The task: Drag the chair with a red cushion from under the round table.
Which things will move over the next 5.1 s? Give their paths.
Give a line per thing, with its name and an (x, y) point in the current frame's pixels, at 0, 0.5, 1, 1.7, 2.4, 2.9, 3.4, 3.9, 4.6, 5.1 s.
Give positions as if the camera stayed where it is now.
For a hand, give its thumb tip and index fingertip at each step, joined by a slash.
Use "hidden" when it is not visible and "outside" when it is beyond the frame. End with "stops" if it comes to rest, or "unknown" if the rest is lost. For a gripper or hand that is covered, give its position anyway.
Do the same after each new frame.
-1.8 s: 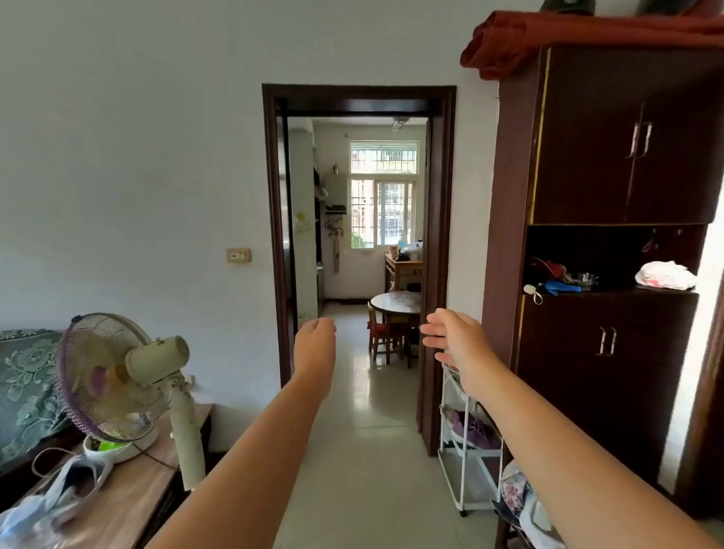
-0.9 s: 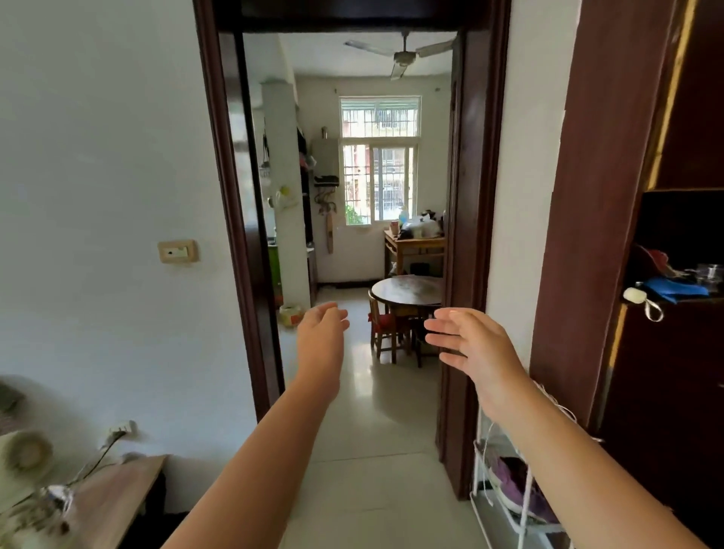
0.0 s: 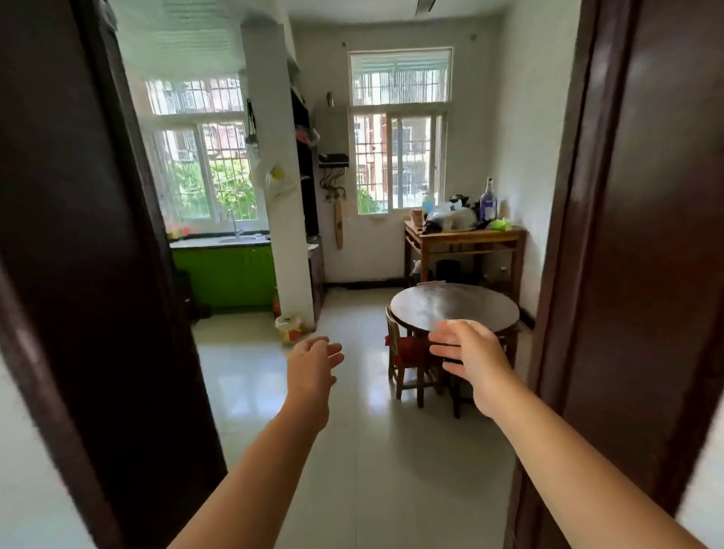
wooden chair with red cushion: (407, 353) (407, 353) (407, 353) (407, 353) (407, 353) (407, 353) (407, 353) (402, 364) stops
left hand: (322, 347)/(331, 334) (348, 259)/(353, 256) (359, 233)/(362, 232) (364, 224)/(366, 223) (389, 225)/(392, 224) (391, 254)/(393, 253) (385, 298)/(390, 298) (388, 313)/(393, 314) (385, 322)/(392, 322) (384, 321)/(386, 322)
right hand: (444, 324)/(433, 325) (403, 248)/(395, 248) (400, 229)/(393, 229) (392, 222)/(391, 224) (403, 221)/(402, 222) (392, 248)/(393, 250) (385, 294)/(390, 295) (387, 313)/(391, 313) (384, 320)/(386, 322) (384, 321)/(385, 322)

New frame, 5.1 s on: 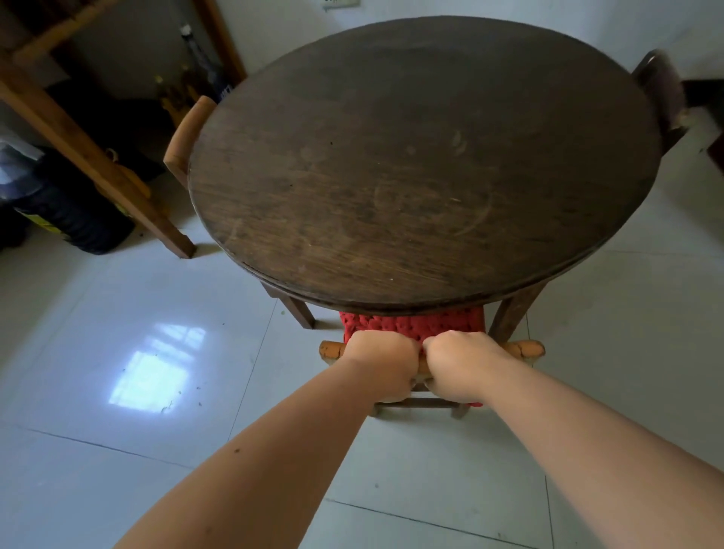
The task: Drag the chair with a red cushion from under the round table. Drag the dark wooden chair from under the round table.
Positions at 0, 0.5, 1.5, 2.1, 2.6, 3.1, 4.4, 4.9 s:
wooden chair with red cushion: (416, 345) (410, 396) outside outside outside outside (414, 517) (414, 517)
left hand: (410, 369)/(407, 359) (396, 482)/(393, 462) outside outside outside outside unknown
right hand: (427, 369)/(420, 365) (418, 483)/(411, 465) outside outside outside outside unknown

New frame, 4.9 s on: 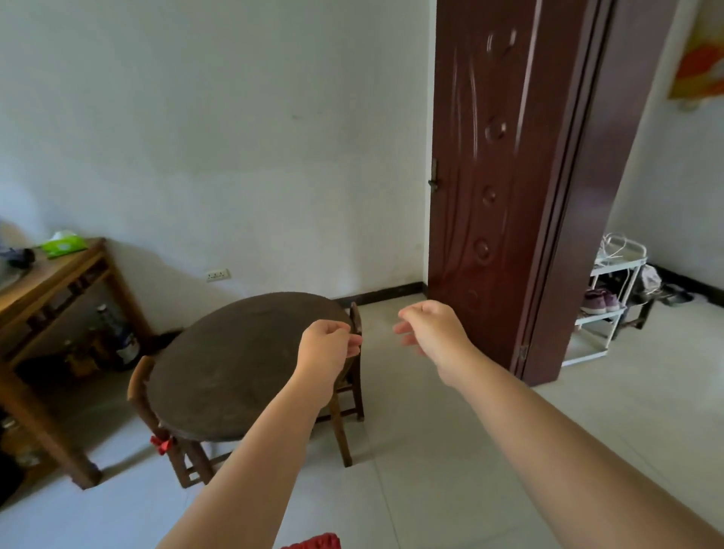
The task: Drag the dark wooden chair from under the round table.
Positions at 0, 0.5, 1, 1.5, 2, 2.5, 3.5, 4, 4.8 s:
dark wooden chair with chipped paint: (351, 379) (351, 379) (351, 379) (351, 379) (351, 379) (351, 379) (349, 378) (347, 380) (384, 362)
left hand: (343, 328)/(349, 323) (407, 260)/(416, 255) (389, 210)/(391, 208) (384, 199)/(384, 195) (340, 216)/(342, 211) (338, 279)/(337, 280) (370, 328)/(367, 330) (372, 326)/(369, 327) (418, 310)/(415, 311)
right hand: (404, 311)/(397, 316) (467, 246)/(464, 249) (423, 203)/(420, 203) (406, 192)/(404, 191) (350, 207)/(352, 205) (341, 266)/(342, 267) (369, 322)/(364, 324) (369, 320)/(367, 324) (413, 302)/(413, 306)

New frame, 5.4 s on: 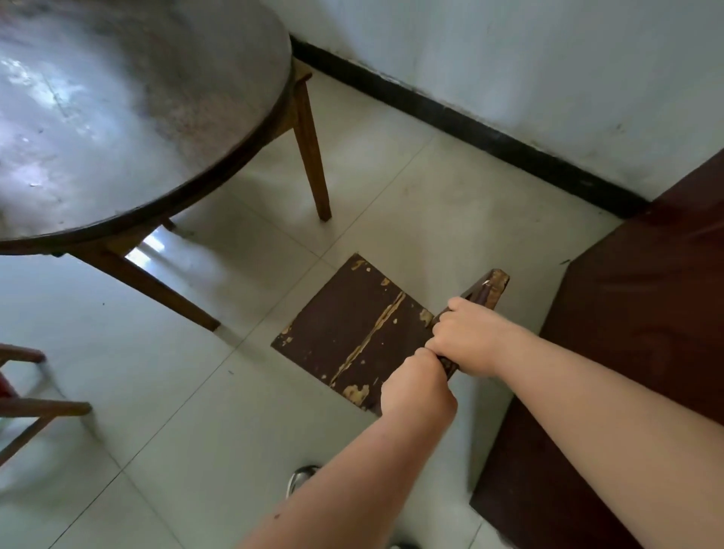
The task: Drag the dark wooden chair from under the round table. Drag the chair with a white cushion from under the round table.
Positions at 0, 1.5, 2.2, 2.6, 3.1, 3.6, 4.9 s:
dark wooden chair with chipped paint: (371, 337) (352, 275) stops
left hand: (432, 382)/(430, 371) (417, 267)/(427, 294) unknown
right hand: (444, 346)/(433, 348) (458, 260)/(453, 258) unknown

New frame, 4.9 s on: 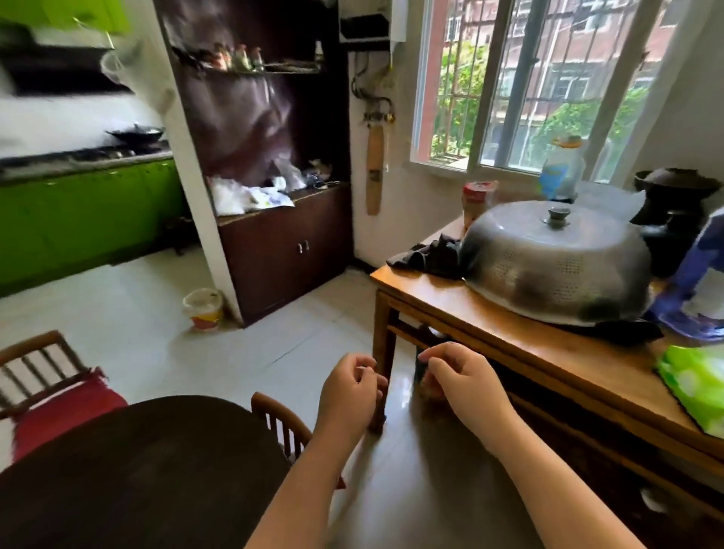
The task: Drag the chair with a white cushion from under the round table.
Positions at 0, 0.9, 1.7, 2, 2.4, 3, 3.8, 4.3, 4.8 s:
wooden chair with white cushion: (288, 432) (288, 432) (277, 427) (280, 440) (281, 448) (289, 436) (333, 399) (335, 401) (333, 393)
left hand: (369, 360)/(378, 360) (261, 320)/(264, 320) (283, 400)/(280, 408) (293, 414)/(287, 422) (294, 419)/(288, 424) (314, 403)/(312, 401) (367, 362)/(361, 367) (372, 360)/(365, 366) (356, 353)/(358, 355)
right hand: (428, 353)/(415, 352) (289, 296)/(281, 300) (265, 396)/(264, 394) (266, 415)/(267, 404) (272, 414)/(262, 406) (292, 395)/(280, 387) (345, 354)/(339, 346) (353, 350)/(353, 347) (344, 344)/(342, 339)

